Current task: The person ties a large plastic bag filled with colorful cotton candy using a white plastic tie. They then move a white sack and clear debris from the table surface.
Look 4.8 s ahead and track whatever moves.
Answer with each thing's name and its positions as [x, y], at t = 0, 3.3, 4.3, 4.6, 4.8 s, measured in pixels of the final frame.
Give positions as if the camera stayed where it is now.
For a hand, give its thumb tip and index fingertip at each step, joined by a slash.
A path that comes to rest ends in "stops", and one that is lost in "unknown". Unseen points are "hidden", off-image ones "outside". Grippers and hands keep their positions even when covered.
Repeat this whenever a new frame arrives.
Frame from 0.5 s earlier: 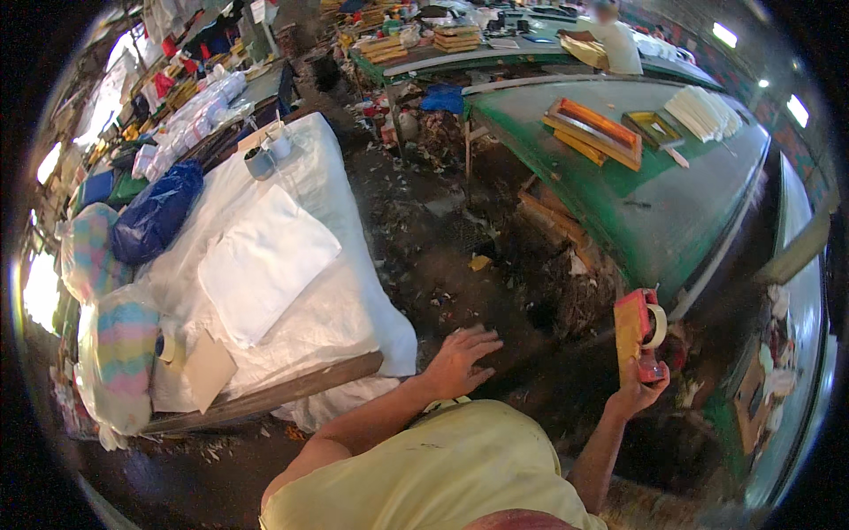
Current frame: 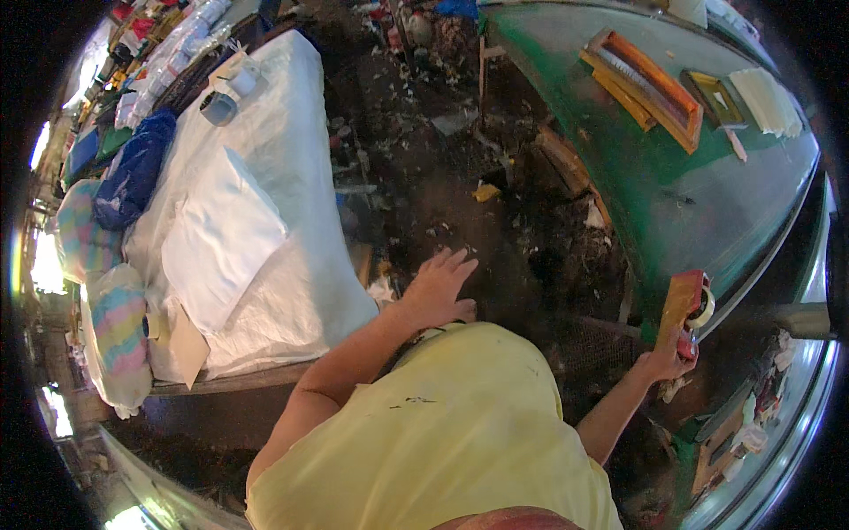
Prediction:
left hand: [469, 304]/[472, 259] outside [235, 512]/[224, 515] [252, 527]/outside outside

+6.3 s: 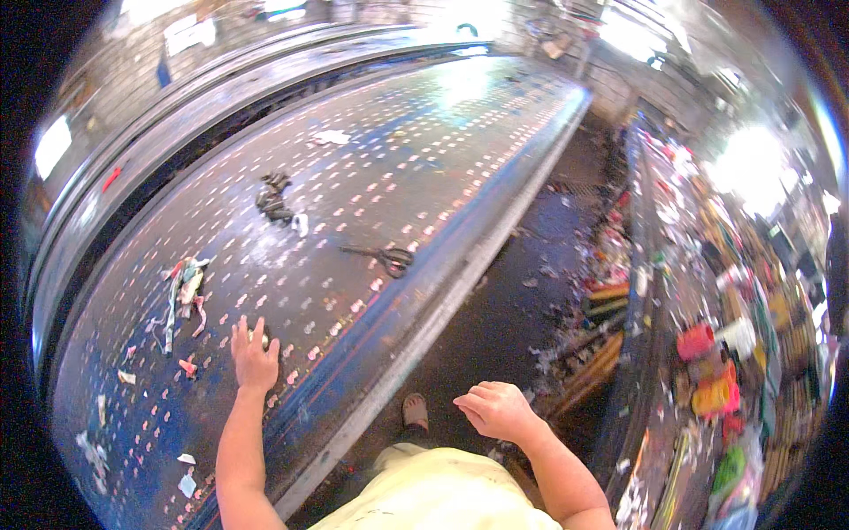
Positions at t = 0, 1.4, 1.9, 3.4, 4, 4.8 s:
black scissors: [383, 257] [624, 347] outside hidden hidden hidden
small white fabric wad: hidden hidden hidden [294, 449] [211, 460] [210, 492]
left hand: [274, 343]/[258, 318] [308, 266]/[299, 266] [392, 221]/[384, 220] [298, 443]/[290, 430] [211, 454]/[197, 446] [211, 486]/[195, 482]
right hand: [462, 412]/[459, 406] [614, 354]/[627, 341] outside [593, 375]/[591, 366] [375, 430]/[355, 429] [248, 268]/[240, 261]

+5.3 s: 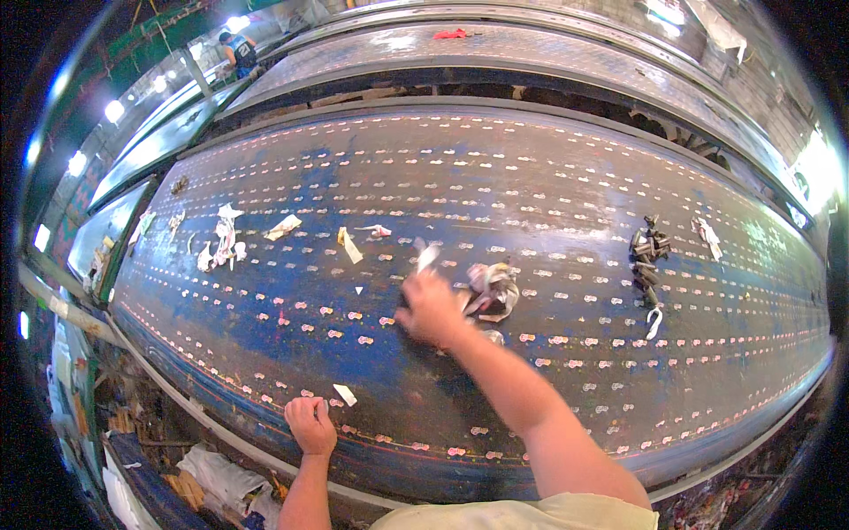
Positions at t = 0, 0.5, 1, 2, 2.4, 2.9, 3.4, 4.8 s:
tangle of multicolored fabric strips: [488, 291] [470, 351] [350, 375] [339, 353] [370, 272] [247, 212] [215, 276] [196, 355]
clump of white fabric scraps: [223, 238] [223, 238] [223, 238] [223, 238] [223, 238] [223, 243] [210, 276] [180, 352]
small white fabric wad: [310, 422] [293, 438] [276, 454] [209, 380] [188, 337] [194, 333] [195, 330] hidden
left hand: [323, 399]/[319, 399] [323, 428]/[319, 427] [280, 449]/[275, 449] [211, 379]/[206, 368] [191, 336]/[185, 326] [197, 342]/[186, 325] [195, 335]/[188, 323] [179, 321]/[176, 310]
right hand: [407, 312]/[413, 285] [506, 363]/[502, 338] [346, 350]/[349, 322] [366, 333]/[366, 314] [398, 257]/[405, 239] [267, 208]/[274, 196] [244, 277]/[235, 269] [210, 369]/[207, 358]

